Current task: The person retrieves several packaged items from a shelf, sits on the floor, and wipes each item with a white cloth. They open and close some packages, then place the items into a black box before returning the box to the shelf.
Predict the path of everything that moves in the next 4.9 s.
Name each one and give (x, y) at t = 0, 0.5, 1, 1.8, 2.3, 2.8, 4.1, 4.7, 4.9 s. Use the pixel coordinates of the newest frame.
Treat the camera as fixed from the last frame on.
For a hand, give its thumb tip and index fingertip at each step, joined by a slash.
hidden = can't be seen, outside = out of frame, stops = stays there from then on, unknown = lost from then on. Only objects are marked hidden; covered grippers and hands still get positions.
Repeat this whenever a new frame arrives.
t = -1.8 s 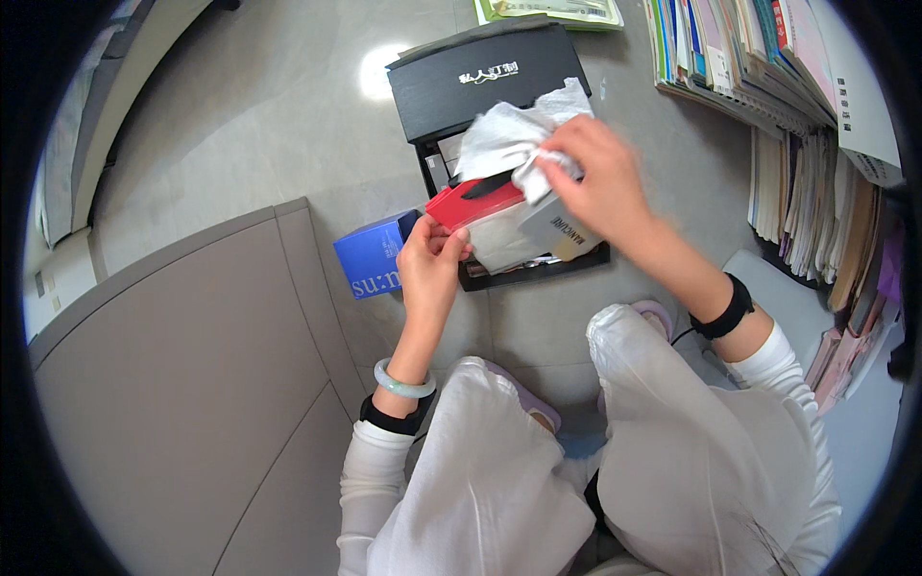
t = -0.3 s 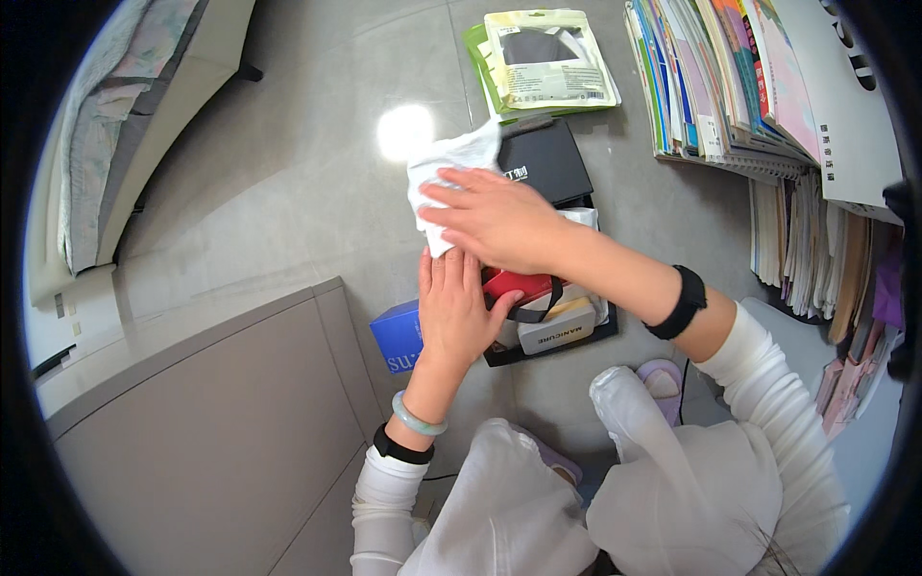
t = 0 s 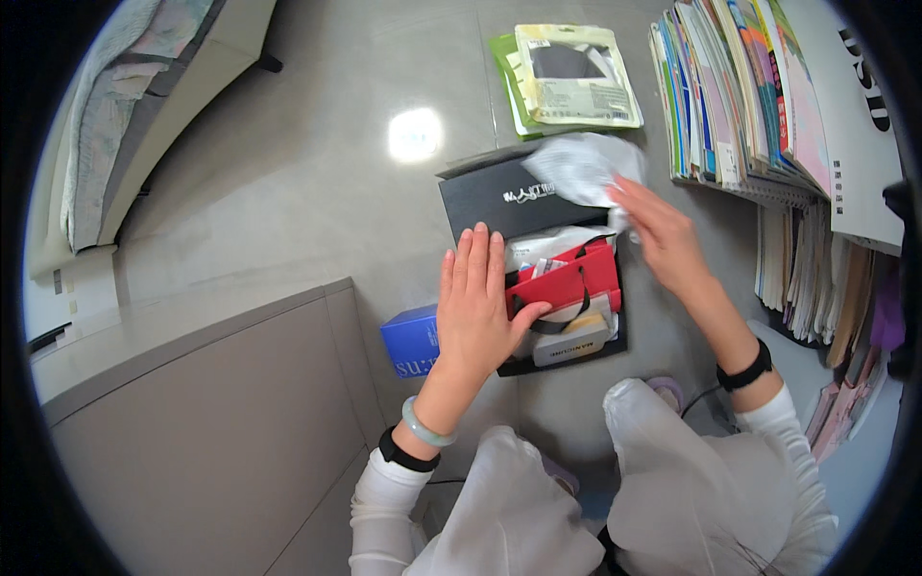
white cloth: (588, 167) (625, 148) (571, 127) (586, 133) (603, 183) (592, 204) hidden hidden hidden
black case with silver lettering: (519, 196) (519, 196) (519, 196) (519, 196) (532, 202) (531, 206) (531, 213) (560, 191) (560, 191)
flat olive-green packets: (487, 157) (529, 147) (526, 150) (533, 150) (539, 153) (540, 156) (513, 163) (540, 155) (542, 155)
left hand: (532, 295)/(497, 232) (471, 168)/(470, 158) (475, 171)/(485, 157) (466, 171)/(478, 157) (495, 163)/(498, 151) (493, 160)/(497, 154) (533, 198)/(528, 181) (509, 164)/(504, 162) (509, 166)/(503, 168)
right hand: (629, 215)/(615, 188) (641, 140)/(633, 130) (580, 156)/(578, 148) (592, 153)/(589, 146) (572, 212)/(598, 196) (561, 229)/(587, 221) (574, 169)/(568, 162) (574, 201)/(576, 173) (574, 205)/(578, 175)

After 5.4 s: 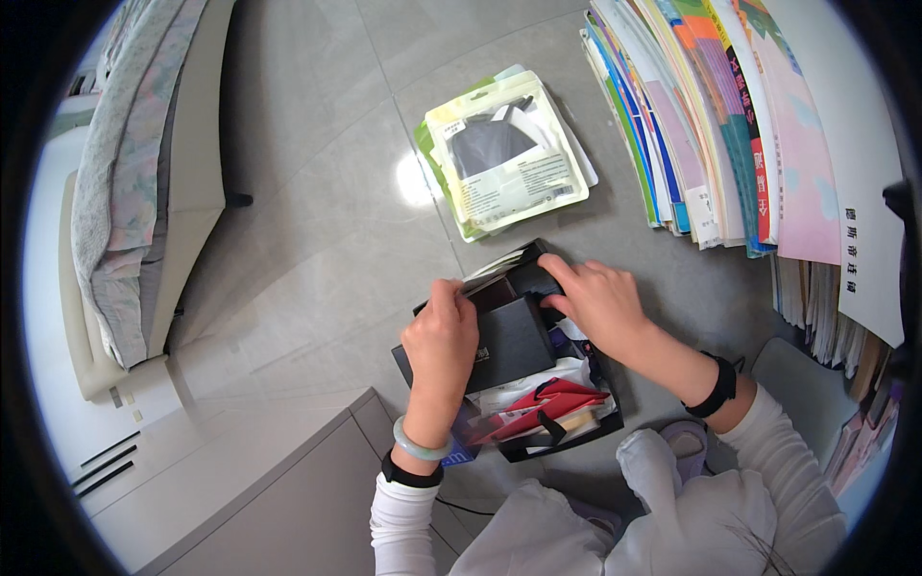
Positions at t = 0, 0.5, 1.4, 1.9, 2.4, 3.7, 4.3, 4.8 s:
white cloth: hidden hidden hidden (570, 302) hidden (596, 318) hidden hidden
black case with silver lettering: (496, 346) (496, 346) (496, 346) (496, 346) (496, 346) (485, 321) (485, 337) (485, 337)
flat olive-green packets: (493, 269) (490, 270) (492, 268) (493, 267) (504, 262) (467, 271) (461, 281) (462, 280)
left hand: (455, 297)/(455, 288) (454, 309)/(453, 276) (472, 292)/(461, 271) (480, 298)/(472, 296) (492, 284)/(486, 283) (433, 346)/(408, 322) (416, 320)/(415, 311) (412, 304)/(408, 293)
right hand: (552, 302)/(548, 264) (556, 304)/(546, 257) (555, 300)/(546, 253) (541, 249)/(541, 246) (548, 254)/(547, 252) (550, 287)/(574, 268) (526, 267)/(527, 263) (531, 249)/(531, 247)

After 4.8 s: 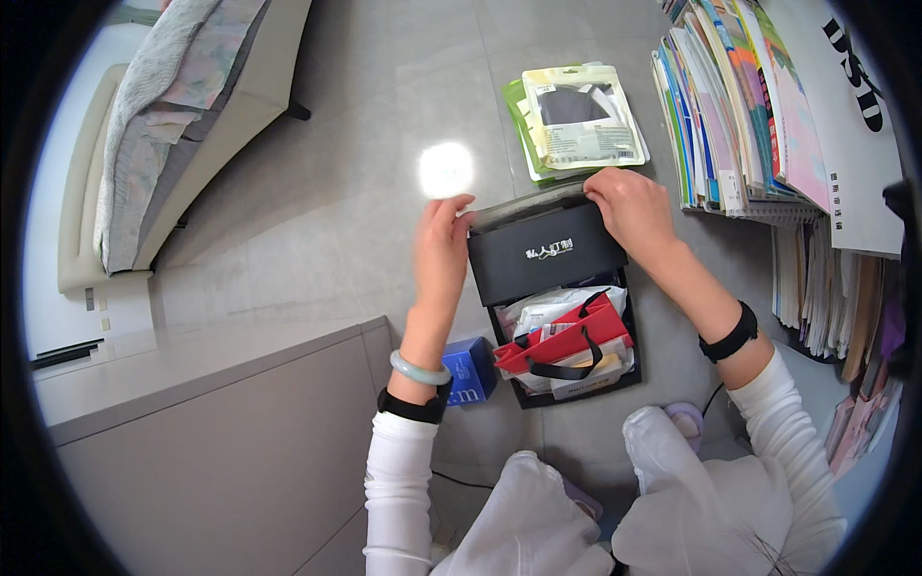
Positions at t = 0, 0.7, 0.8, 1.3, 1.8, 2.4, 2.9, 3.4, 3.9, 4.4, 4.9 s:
white cloth: hidden (483, 251) (480, 251) (639, 209) (605, 218) (580, 218) (573, 275) (525, 305) (574, 256) (639, 316) (662, 281)
black case with silver lettering: (547, 252) (565, 234) (564, 231) (544, 241) (538, 242) (528, 259) stops
blue su:m box: (468, 372) (468, 372) (468, 372) (468, 372) (468, 372) (468, 372) (468, 372) (468, 372) (468, 372) (465, 367) (524, 243)
red paper gift bag: (562, 337) (562, 337) (562, 337) (562, 337) (562, 337) (562, 337) (583, 342) (569, 344) (578, 336) (564, 341) (564, 341)
left hand: (474, 218)/(472, 208) (486, 274)/(474, 255) (484, 274)/(472, 255) (489, 266)/(471, 260) (489, 264)/(472, 261) (530, 360)/(510, 317) (535, 374)/(541, 340) (544, 369)/(533, 333) (549, 373)/(532, 327) (453, 396)/(437, 344) (500, 305)/(481, 211)
right hand: (594, 192)/(593, 191) (500, 287)/(486, 274) (504, 289)/(485, 274) (653, 229)/(634, 205) (641, 238)/(625, 217) (603, 212)/(599, 206) (592, 280)/(576, 266) (558, 308)/(553, 305) (612, 251)/(615, 255) (614, 285)/(614, 273) (650, 263)/(644, 258)

